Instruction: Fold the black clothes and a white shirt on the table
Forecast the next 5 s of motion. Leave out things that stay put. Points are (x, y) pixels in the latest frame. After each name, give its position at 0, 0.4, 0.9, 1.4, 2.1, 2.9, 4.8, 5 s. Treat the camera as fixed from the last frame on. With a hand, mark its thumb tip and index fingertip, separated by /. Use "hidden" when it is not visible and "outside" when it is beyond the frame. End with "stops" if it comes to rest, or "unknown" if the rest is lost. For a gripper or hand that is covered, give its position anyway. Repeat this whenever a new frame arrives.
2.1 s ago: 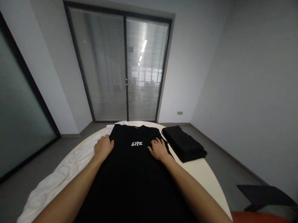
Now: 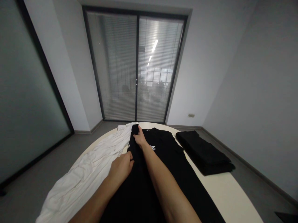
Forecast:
black printed sleeveless shirt: (153, 170) (153, 171) (153, 171) (152, 168) (152, 168) (155, 183) stops
left hand: (132, 162)/(131, 160) (132, 169)/(131, 168) (140, 168)/(139, 169) (139, 163)/(140, 152) (140, 164)/(139, 152) (132, 158)/(136, 155) (147, 165)/(148, 155) (142, 163)/(142, 154)
right hand: (134, 135)/(138, 126) (137, 136)/(141, 128) (137, 137)/(138, 130) (139, 128)/(138, 125) (138, 130)/(135, 126) (139, 169)/(141, 171) outside (155, 204)/(158, 206)

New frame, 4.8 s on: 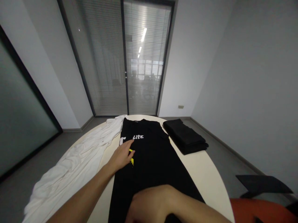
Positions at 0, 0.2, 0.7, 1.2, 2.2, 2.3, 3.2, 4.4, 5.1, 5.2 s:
left hand: (134, 150)/(135, 142) (129, 149)/(130, 142) (125, 148)/(126, 139) (128, 149)/(128, 139) (130, 151)/(130, 142) (130, 152)/(130, 142) (135, 155)/(136, 144) (138, 159)/(137, 146) unknown
right hand: outside (137, 177)/(140, 179) (131, 139)/(135, 142) (135, 139)/(134, 139) (135, 163)/(139, 162) (132, 177)/(138, 177) (138, 202)/(133, 192) (164, 132)/(166, 130) (152, 138)/(152, 132) (152, 137)/(152, 133)

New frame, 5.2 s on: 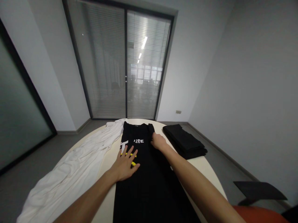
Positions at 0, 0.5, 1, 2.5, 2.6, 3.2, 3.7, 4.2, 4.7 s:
right hand: (153, 142)/(153, 138) (146, 145)/(147, 139) (145, 144)/(141, 140) (151, 152)/(145, 149) (151, 152)/(145, 149) (151, 153)/(145, 149) (148, 149)/(144, 147) (146, 153)/(142, 153) (150, 187)/(148, 185)

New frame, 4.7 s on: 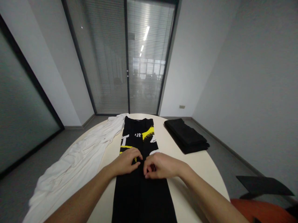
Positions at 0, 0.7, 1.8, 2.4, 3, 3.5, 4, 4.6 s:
black printed sleeveless shirt: (141, 159) (142, 157) (142, 157) (142, 158) (141, 158) (141, 159) (140, 179) (137, 175)
left hand: (138, 163)/(142, 160) (140, 160)/(146, 150) (138, 161)/(148, 151) (140, 168)/(150, 155) (140, 167)/(149, 158) (141, 164)/(148, 157) (145, 156)/(148, 149) (143, 152)/(147, 149)
right hand: (148, 177)/(145, 175) outside outside outside (154, 222)/outside outside (140, 198)/(137, 198) (156, 127)/(154, 125)

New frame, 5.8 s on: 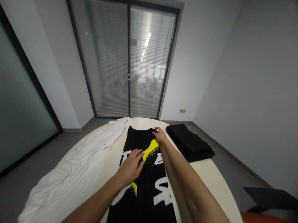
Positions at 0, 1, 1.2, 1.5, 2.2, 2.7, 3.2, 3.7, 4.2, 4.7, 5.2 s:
black printed sleeveless shirt: (142, 184) (142, 184) (142, 184) (142, 180) (144, 176) (145, 176) (146, 176) (147, 173) stops
left hand: (142, 160)/(145, 154) (138, 154)/(140, 150) (138, 160)/(139, 152) (140, 161)/(139, 150) (141, 165)/(139, 157) (141, 168)/(140, 172) (142, 182)/(147, 183) (145, 179)/(148, 176) (139, 165)/(140, 156) stops
right hand: (154, 132)/(155, 129) (142, 152)/(139, 151) (142, 152)/(144, 142) (141, 151)/(146, 144) (142, 152)/(143, 150) (143, 148)/(144, 151) (143, 150)/(144, 147) (146, 153)/(151, 145) (146, 174)/(150, 175) outside/(155, 219) outside

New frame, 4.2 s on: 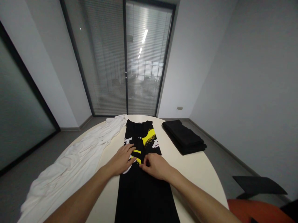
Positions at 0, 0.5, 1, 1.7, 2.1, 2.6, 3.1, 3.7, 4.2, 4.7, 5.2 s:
black printed sleeveless shirt: (142, 161) (143, 162) (143, 162) (144, 162) (143, 162) (144, 151) (144, 146) stops
left hand: (135, 158)/(136, 150) (136, 158)/(137, 149) (136, 159)/(137, 149) (142, 169)/(149, 158) (135, 156)/(132, 146) (138, 143)/(135, 136) (141, 153)/(142, 151) (138, 159)/(142, 154) (138, 159)/(142, 154) (137, 159)/(141, 154) (131, 158)/(139, 152)
right hand: (141, 165)/(145, 166) (150, 208)/(148, 201) outside/(156, 221) outside (149, 162)/(146, 152) (146, 147)/(148, 139) (148, 149)/(150, 142) (167, 219)/(158, 194) (174, 209)/(166, 204) (147, 207)/(139, 191) (142, 208)/(142, 203)

